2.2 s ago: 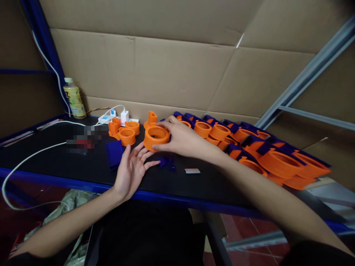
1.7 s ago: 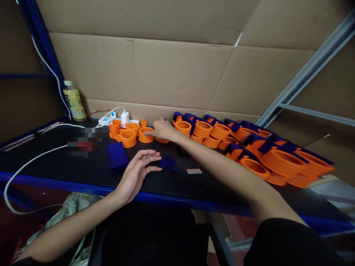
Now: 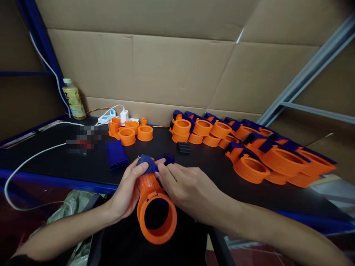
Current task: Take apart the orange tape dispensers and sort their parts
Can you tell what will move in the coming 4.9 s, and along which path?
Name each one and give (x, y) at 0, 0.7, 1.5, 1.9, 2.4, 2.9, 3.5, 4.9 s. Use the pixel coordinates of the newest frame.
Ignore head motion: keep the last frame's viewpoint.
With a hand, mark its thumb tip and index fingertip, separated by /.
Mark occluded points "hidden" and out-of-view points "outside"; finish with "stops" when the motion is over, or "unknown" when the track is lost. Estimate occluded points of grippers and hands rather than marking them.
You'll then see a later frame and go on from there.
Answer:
orange tape dispenser: (155, 208) (154, 234) (151, 227) (147, 223) (158, 208) (154, 202) (147, 203) (151, 210)
blue plastic cover plate: (146, 159) (118, 145) (116, 152) stops
small blue blade guard: (146, 163) (148, 184) (151, 177) (145, 169) (153, 159) (164, 138) hidden hidden
black plastic insert: hidden hidden hidden hidden hidden (146, 157) (148, 160) (157, 166)
left hand: (145, 162)/(153, 159) (147, 179)/(164, 172) (148, 172)/(164, 170) (137, 158)/(161, 161) (144, 156)/(154, 164) (143, 150)/(153, 161) (153, 160)/(154, 165) (163, 167)/(161, 168)
right hand: (165, 175)/(158, 174) (120, 138)/(119, 131) (125, 141)/(121, 141) (124, 132)/(121, 129) (153, 168)/(151, 152) (170, 141)/(159, 135) (162, 153)/(155, 155) (162, 173)/(155, 162)

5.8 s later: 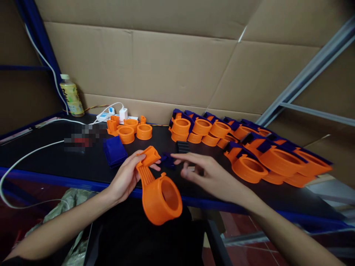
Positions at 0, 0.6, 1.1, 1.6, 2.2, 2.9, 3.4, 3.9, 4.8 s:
orange tape dispenser: (160, 194) (159, 127) (157, 129) stops
orange tape dispenser: (180, 125) (180, 125) (180, 125) (179, 118) (156, 179) (154, 210) (150, 236) (143, 215) (164, 200)
blue plastic cover plate: hidden hidden hidden hidden (159, 156) (140, 148) (130, 144) (115, 147) (115, 149)
small blue blade guard: hidden hidden hidden hidden (135, 148) (149, 163) (150, 194) (138, 166) (148, 154)
left hand: (146, 154)/(150, 153) (138, 151)/(145, 143) (141, 155)/(147, 147) (144, 156)/(149, 149) (133, 148)/(145, 141) (149, 166)/(152, 156) (154, 193)/(163, 172) (134, 162)/(147, 155) (142, 152)/(145, 160)
right hand: (180, 170)/(171, 155) (156, 132)/(161, 121) (165, 126)/(171, 113) (174, 125)/(182, 112) (157, 205)/(150, 153) (170, 174)/(157, 168) (131, 125)/(127, 123) (121, 130)/(119, 132) (154, 158)/(147, 144)

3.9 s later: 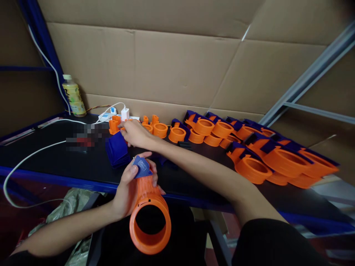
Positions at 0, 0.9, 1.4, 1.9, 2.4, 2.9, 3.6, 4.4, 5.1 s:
orange tape dispenser: (150, 217) (171, 203) (154, 208) (160, 211) (155, 204) (150, 206) (150, 207) (152, 208) (166, 154)
small blue blade guard: (141, 166) (151, 155) (199, 108) (161, 151) hidden hidden hidden hidden hidden
serrated metal blade: hidden (140, 153) (135, 156) (153, 159) (154, 159) (194, 168) stops
black plastic insert: hidden hidden (143, 159) (159, 164) (152, 163) (154, 163) (155, 164) (188, 161) (188, 160)
left hand: (138, 163)/(150, 155) (145, 152)/(148, 160) (143, 153)/(147, 161) (157, 160)/(157, 162) (160, 162)/(158, 161) (160, 162)/(159, 158) (162, 163)/(160, 160) (161, 163)/(160, 161) (135, 149)/(147, 143)
right hand: (123, 130)/(122, 132) (157, 158)/(150, 145) (181, 126)/(172, 124) (164, 148)/(157, 144) (159, 162)/(151, 157) (199, 163)/(198, 166) (197, 172)/(197, 173) (194, 161)/(191, 156) (166, 162)/(162, 135)

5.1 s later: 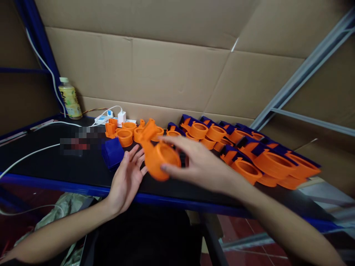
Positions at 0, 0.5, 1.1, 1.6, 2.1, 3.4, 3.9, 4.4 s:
orange tape dispenser: (159, 156) (155, 122) (153, 129) stops
orange tape dispenser: (173, 132) (173, 132) (172, 136) (175, 122) (157, 164) (155, 234) (142, 220) (157, 202)
blue plastic cover plate: hidden hidden hidden hidden (165, 145) (136, 141) (114, 150) (114, 150)
small blue blade guard: hidden hidden hidden hidden (140, 135) (154, 187) (140, 171) (142, 157)
left hand: (131, 151)/(143, 146) (145, 161)/(152, 155) (149, 163)/(156, 160) (150, 164)/(158, 163) (137, 153)/(147, 146) (154, 183)/(166, 180) (134, 162)/(151, 158) (137, 155)/(144, 166)
right hand: (161, 165)/(158, 138) (154, 124)/(156, 113) (174, 140)/(176, 137) (176, 128)/(179, 126) (170, 183)/(171, 180) (135, 127)/(131, 121) unknown

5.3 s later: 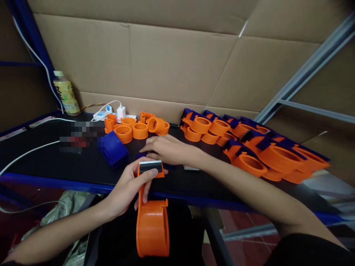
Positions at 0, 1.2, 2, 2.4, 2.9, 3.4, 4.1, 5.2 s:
orange tape dispenser: (153, 220) (154, 220) (154, 222) (152, 220) (152, 218) (153, 213) (182, 108) (177, 131)
serrated metal blade: (150, 162) hidden (192, 169) stops
black plastic insert: (150, 168) (165, 173) (189, 164) stops
black plastic insert: hidden hidden hidden (178, 130) (178, 135) (183, 141) (185, 142) (185, 142)
left hand: (158, 168)/(160, 167) (171, 176)/(166, 172) (169, 172)/(167, 172) (168, 174)/(165, 172) (163, 168)/(164, 170) (155, 161)/(158, 166) (142, 150)/(153, 143) (160, 166)/(176, 184)
right hand: (149, 152)/(142, 152) (186, 178)/(176, 168) (194, 153)/(190, 150) (171, 127)/(172, 123) (175, 133)/(175, 129) (178, 140)/(177, 136) (174, 123)/(178, 102) (177, 128)/(177, 122)

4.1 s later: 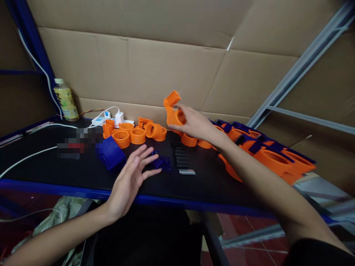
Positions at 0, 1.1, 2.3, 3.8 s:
orange tape dispenser: (176, 115) (172, 135) stops
orange tape dispenser: (197, 129) (197, 129) (197, 129) (172, 209)
left hand: (137, 155)/(149, 148) (155, 170)/(170, 188) (156, 172)/(170, 191) (144, 166)/(150, 156)
right hand: (169, 128)/(172, 109) (172, 133)/(173, 127) (189, 145)/(183, 143) (178, 228)/(172, 205)

